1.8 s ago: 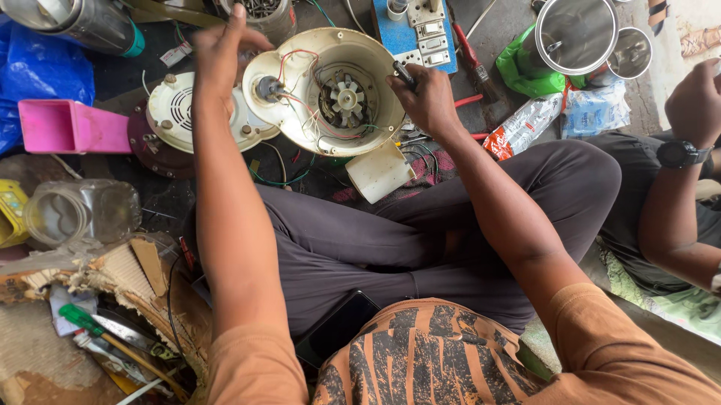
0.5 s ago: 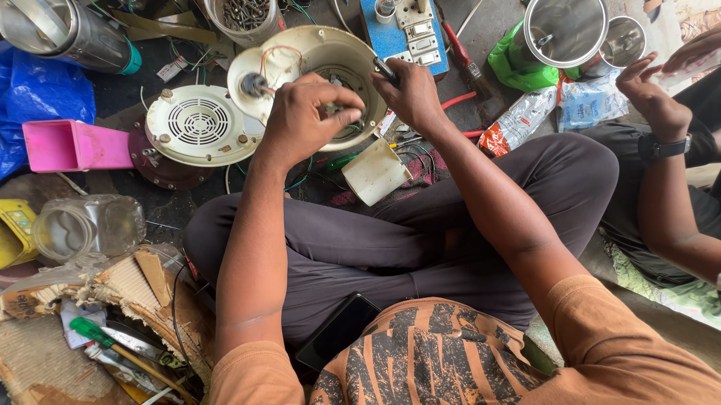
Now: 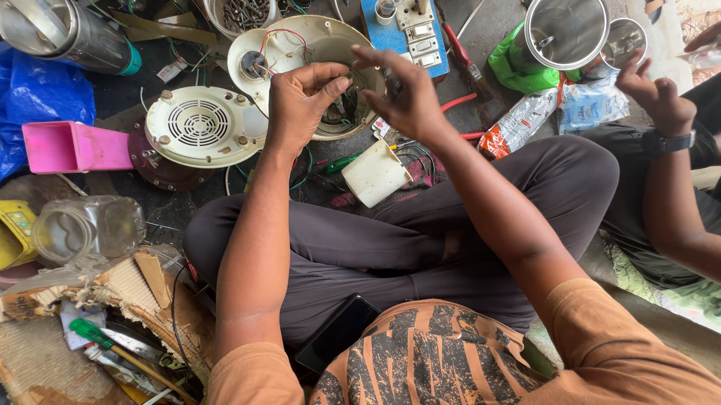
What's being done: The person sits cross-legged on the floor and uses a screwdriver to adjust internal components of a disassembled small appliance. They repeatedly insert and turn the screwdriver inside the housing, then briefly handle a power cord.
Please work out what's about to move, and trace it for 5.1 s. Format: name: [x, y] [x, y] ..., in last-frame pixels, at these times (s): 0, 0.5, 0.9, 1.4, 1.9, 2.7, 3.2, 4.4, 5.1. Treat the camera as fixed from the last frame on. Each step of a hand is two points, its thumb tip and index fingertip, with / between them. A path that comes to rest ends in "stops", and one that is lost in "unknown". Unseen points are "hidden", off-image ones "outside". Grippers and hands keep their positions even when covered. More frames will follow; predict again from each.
cream appliance motor housing: [310, 77] [310, 77] [310, 77] [310, 77] [310, 77] [308, 79] [319, 99] [331, 108] [334, 113]
dark-handled screwdriver: [391, 81] [393, 83] [398, 81] [393, 83] [449, 38] hidden hidden [420, 89] [388, 128]
left hand: [346, 83]/[345, 71] [348, 85]/[346, 71] [345, 86]/[343, 71] [352, 92]/[346, 68] [337, 109]/[337, 81] [250, 44]/[243, 29] [265, 87]/[243, 92] [306, 62]/[312, 46] [304, 71]/[311, 53]
right hand: [362, 91]/[363, 55] [365, 84]/[370, 76] [365, 85]/[369, 72] [365, 86]/[369, 81] [437, 38]/[437, 33] outside unknown

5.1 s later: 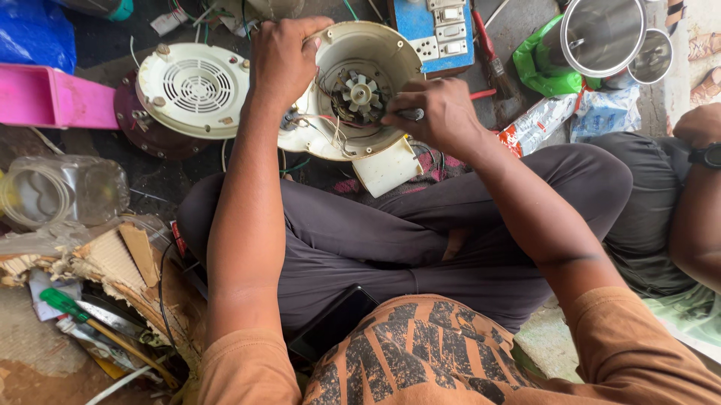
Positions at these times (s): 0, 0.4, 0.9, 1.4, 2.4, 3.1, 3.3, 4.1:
cream appliance motor housing: [348, 91] [349, 92] [349, 94] [336, 92] [337, 90] [334, 87] [334, 87] [341, 91]
dark-handled screwdriver: [406, 115] [411, 117] [510, 84] [435, 60] [433, 49] [432, 47] [430, 46] [440, 52]
left hand: [320, 40]/[330, 21] [320, 42]/[331, 22] [320, 38]/[323, 29] [384, 72]/[377, 69] [371, 83]/[374, 81] [380, 83]/[381, 86] [379, 76]/[383, 88] [396, 42]/[373, 19]
right hand: [387, 118]/[394, 110] [393, 118]/[397, 111] [471, 55]/[478, 65] [412, 69]/[416, 56] [414, 71]/[409, 58] [414, 71]/[408, 57] [414, 72]/[407, 57] [403, 65]/[408, 36]

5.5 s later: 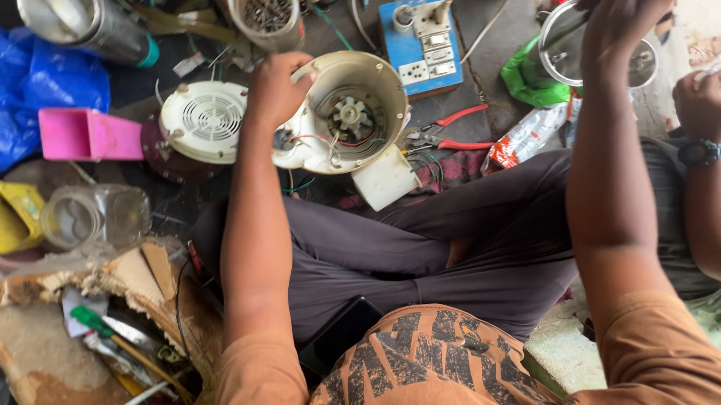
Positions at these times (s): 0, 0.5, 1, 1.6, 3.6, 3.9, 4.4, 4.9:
dark-handled screwdriver: hidden [441, 113] [445, 131] [450, 152] stops
coiled grey power cord: hidden hidden hidden hidden [394, 38] [358, 20] [353, 25] [337, 22]
orange and white plastic packet: [525, 136] [525, 136] [525, 136] [513, 149] outside [551, 94] [413, 137] [413, 137]
thin wooden stick: hidden hidden hidden hidden hidden [383, 107] [379, 111] [404, 97]
left hand: [314, 76]/[310, 60] [303, 90]/[306, 79] [315, 61]/[318, 45] [310, 44]/[313, 23] [339, 47]/[349, 58] [310, 41]/[317, 59] [303, 38]/[308, 34] [264, 29]/[280, 44]

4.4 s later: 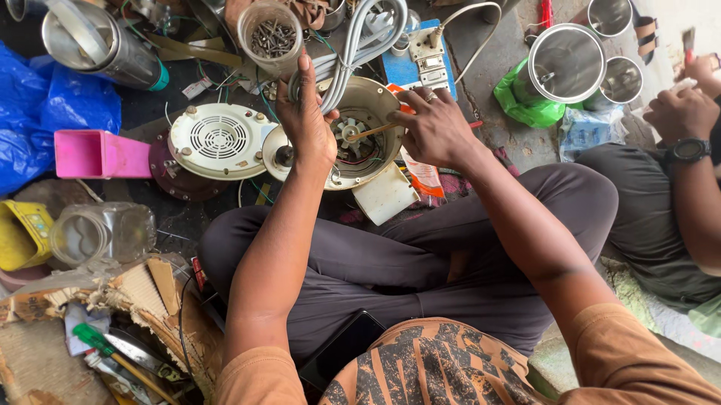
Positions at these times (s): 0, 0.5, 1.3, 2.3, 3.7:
coiled grey power cord: [351, 51] [336, 49] [282, 45] [301, 48] [378, 87]
thin wooden stick: [377, 129] [401, 116] [423, 85] [208, 331] hidden
left hand: [305, 64]/[309, 59] [269, 56]/[283, 69] [221, 56]/[241, 42] [221, 41]/[247, 46] [381, 100]/[393, 77]
right hand: [406, 135]/[391, 119] [428, 123]/[411, 109] [450, 105]/[440, 104] [253, 325]/[234, 308] [400, 111]/[401, 100]

